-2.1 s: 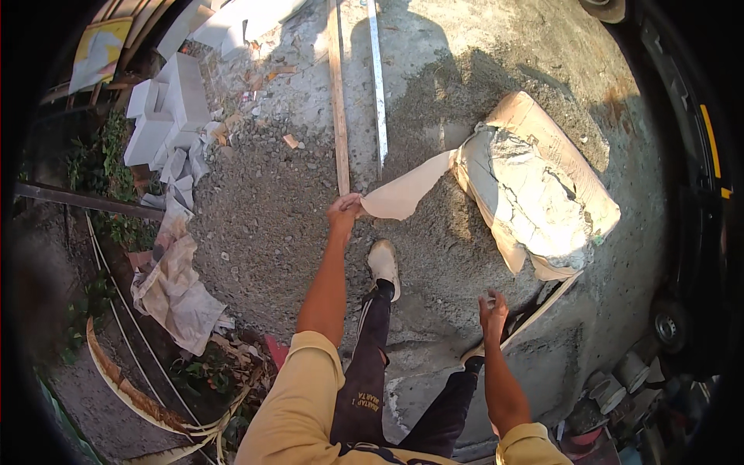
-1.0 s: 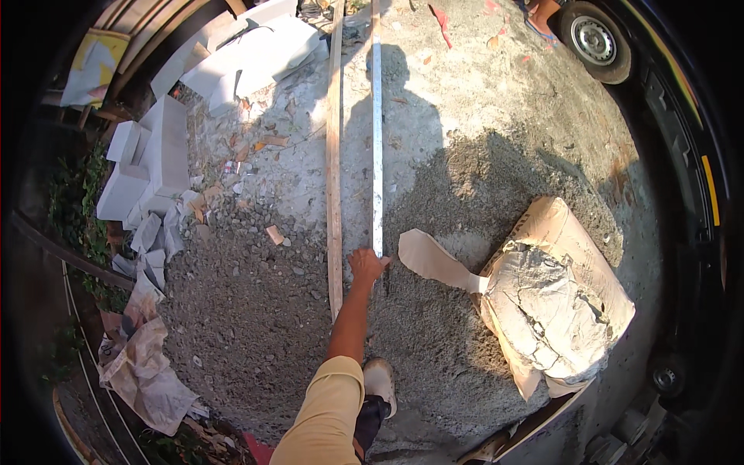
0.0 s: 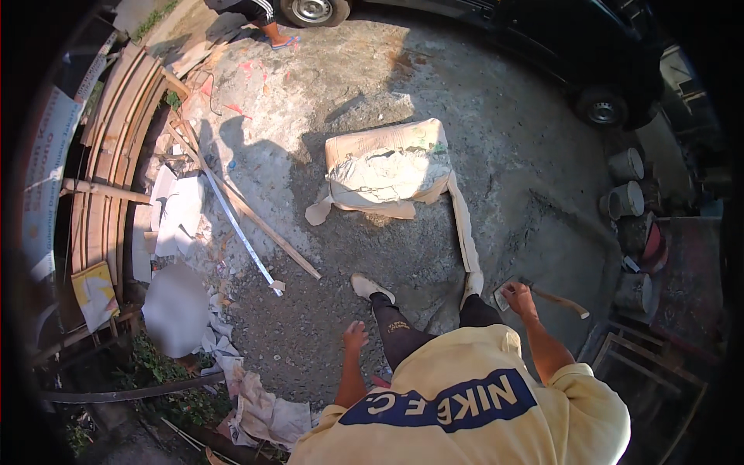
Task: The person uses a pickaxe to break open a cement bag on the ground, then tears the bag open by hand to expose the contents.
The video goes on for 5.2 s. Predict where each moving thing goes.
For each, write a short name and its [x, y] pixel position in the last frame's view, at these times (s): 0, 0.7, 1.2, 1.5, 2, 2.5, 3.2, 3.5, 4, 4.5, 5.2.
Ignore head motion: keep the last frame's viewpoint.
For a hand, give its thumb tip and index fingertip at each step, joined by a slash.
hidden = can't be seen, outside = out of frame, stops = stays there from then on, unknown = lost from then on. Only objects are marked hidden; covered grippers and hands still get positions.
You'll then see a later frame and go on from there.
left hand: [362, 323]/[357, 321] [442, 311]/[430, 308] [460, 269]/[449, 267] [494, 202]/[481, 201] [495, 191]/[482, 188] [549, 202]/[539, 207] [505, 139]/[498, 146] [507, 133]/[503, 141] [532, 112]/[532, 118] [516, 115]/[515, 120] [470, 56]/[472, 61]
right hand: [502, 292]/[505, 290] [621, 301]/[616, 305] [627, 257]/[621, 262] [612, 225]/[607, 233] [610, 179]/[608, 186] [588, 85]/[587, 90] [516, 36]/[515, 39] [480, 29]/[480, 32] [435, 25]/[433, 26] [422, 25]/[419, 25] [301, 31]/[301, 33]

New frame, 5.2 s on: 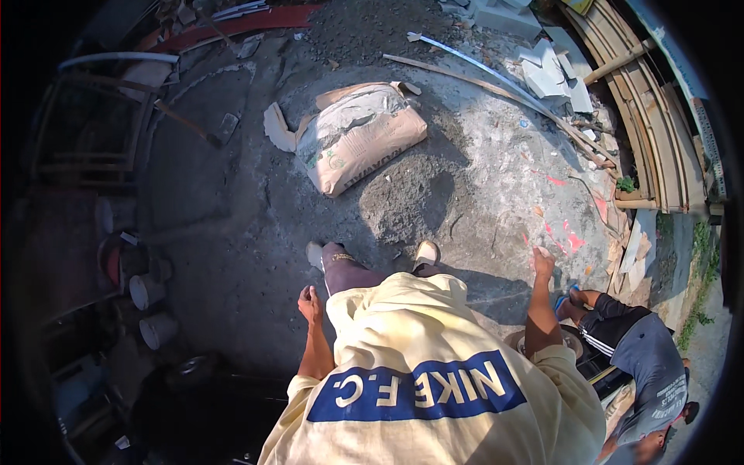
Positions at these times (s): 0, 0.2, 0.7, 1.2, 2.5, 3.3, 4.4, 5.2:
left hand: [313, 287]/[310, 287] [305, 294]/[302, 294] [334, 177]/[332, 173] [361, 134]/[362, 131] [355, 165]/[355, 161] [303, 221]/[305, 219] [263, 216]/[267, 214] [231, 229]/[232, 227]
right hand: [535, 246]/[535, 247] [507, 235]/[507, 236] [421, 242]/[424, 243] [395, 190]/[396, 191] [374, 131]/[377, 130] [394, 155]/[396, 154] [445, 279]/[447, 289] [360, 317]/[360, 323]

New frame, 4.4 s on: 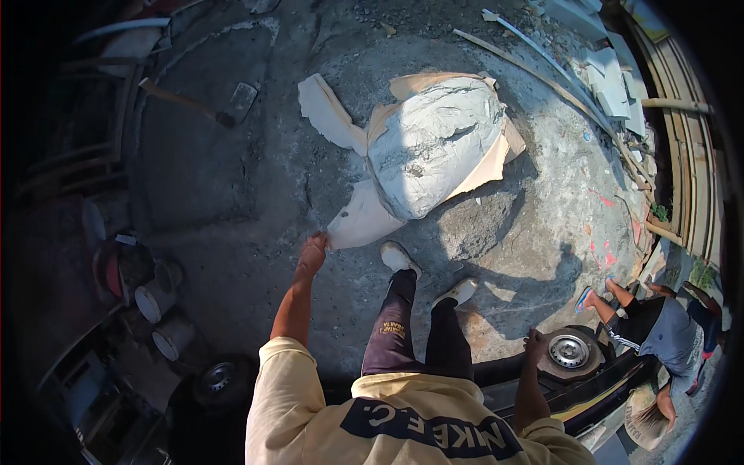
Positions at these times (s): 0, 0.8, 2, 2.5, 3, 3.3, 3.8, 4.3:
left hand: [322, 244]/[327, 240] [290, 275]/[288, 270] [158, 157]/[160, 158] [180, 21]/[184, 24] [194, 15]/[198, 19] outside outside outside
right hand: [531, 325]/[528, 331] [442, 354]/[439, 357] [315, 293]/[324, 299] [298, 75]/[304, 85] [289, 13]/[296, 19] [270, 40]/[259, 47] [231, 64]/[224, 65] [281, 35]/[277, 35]

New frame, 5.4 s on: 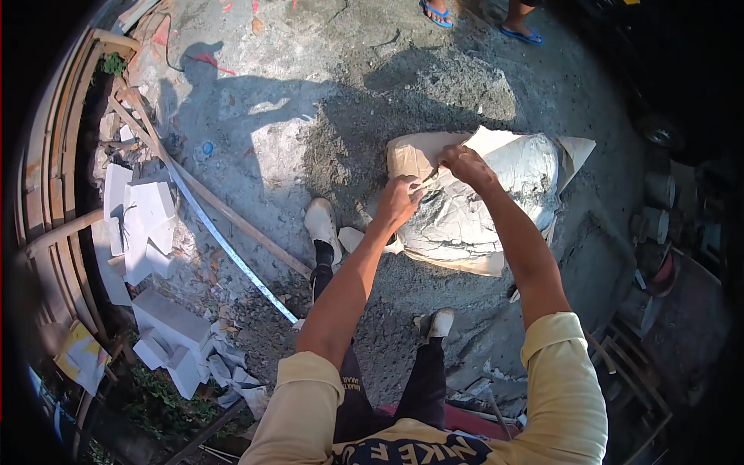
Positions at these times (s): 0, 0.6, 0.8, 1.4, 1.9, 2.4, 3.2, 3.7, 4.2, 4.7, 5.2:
left hand: [426, 189]/[420, 182] [441, 177]/[437, 173] [442, 181]/[439, 179] [416, 168]/[415, 173] [404, 153]/[398, 155] [395, 147]/[400, 151] [336, 169]/[330, 169] [379, 187]/[374, 190] [375, 179]/[385, 177] [367, 170]/[378, 169] [371, 168]/[386, 167]
right hand: [453, 164]/[447, 157] [456, 161]/[452, 161] [468, 136]/[464, 134] [519, 92]/[520, 93] [504, 197]/[508, 193] [471, 308]/[474, 305] [469, 343]/[464, 343] [424, 261]/[409, 256] [420, 258]/[416, 247] [417, 251]/[414, 238] [430, 249]/[424, 231]

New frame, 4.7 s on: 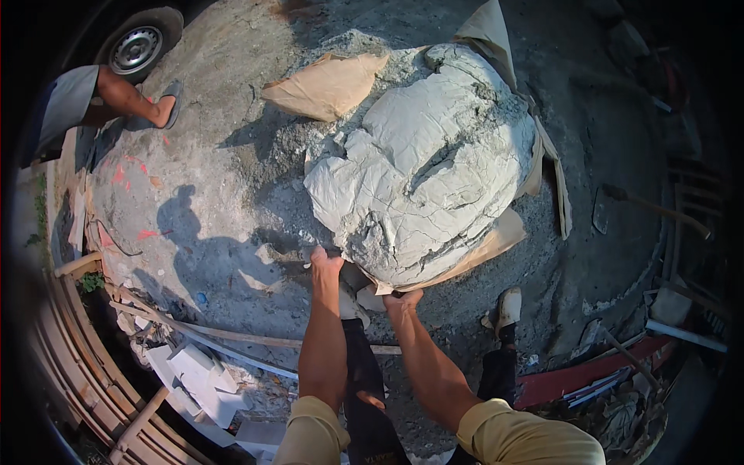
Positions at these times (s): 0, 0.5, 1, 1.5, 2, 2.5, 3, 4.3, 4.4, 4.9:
brown paper cement bag: [421, 169] [412, 175] [441, 188] [449, 193] [440, 206] [446, 255] [472, 299] [520, 345] [572, 374] [702, 279]
left hand: [308, 236]/[318, 226] [306, 234]/[321, 220] [352, 259]/[367, 241] [371, 298]/[388, 274] [370, 290]/[381, 273] [378, 346]/[391, 329] [392, 309]/[400, 291] [438, 346]/[462, 330] [455, 364]/[486, 342] unknown
right hand: [410, 276]/[401, 263] [419, 266]/[401, 251] [470, 279]/[459, 264] [501, 286]/[489, 270] [498, 293]/[487, 277] [523, 334]/[509, 319] [553, 283]/[541, 267] [599, 325]/[592, 304] [628, 336]/[619, 318] [701, 243]/[697, 218]

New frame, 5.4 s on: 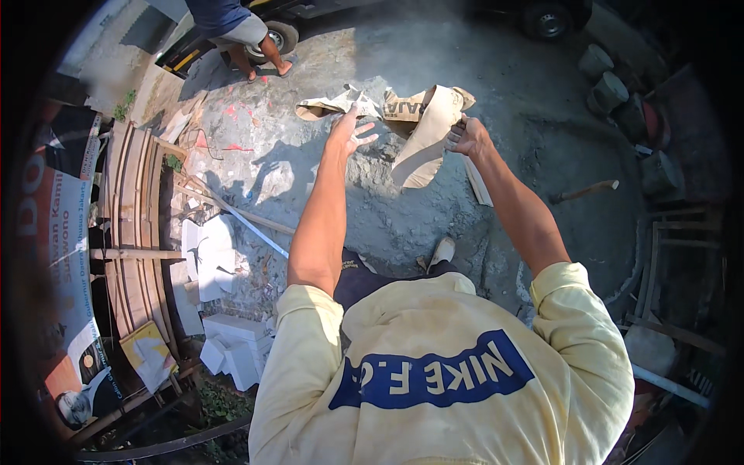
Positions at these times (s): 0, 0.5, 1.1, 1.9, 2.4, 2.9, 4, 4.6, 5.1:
brown paper cement bag: [401, 116] [371, 133] [446, 130] [573, 277] [478, 405] [518, 388] stops
left hand: [357, 106]/[361, 107] [368, 105]/[368, 111] [440, 96]/[429, 98] [583, 269]/[572, 265] [463, 182]/[455, 177] [429, 207]/[426, 202] [472, 272]/[464, 274] [510, 293]/[505, 295] [558, 244]/[553, 247]
right hand: [462, 117]/[448, 118] [591, 200]/[583, 200] [490, 320]/[487, 319] [548, 303]/[555, 296] [518, 422]/[512, 424] [517, 325]/[518, 333] [589, 206]/[588, 202] [579, 150]/[577, 151] [493, 73]/[488, 76]

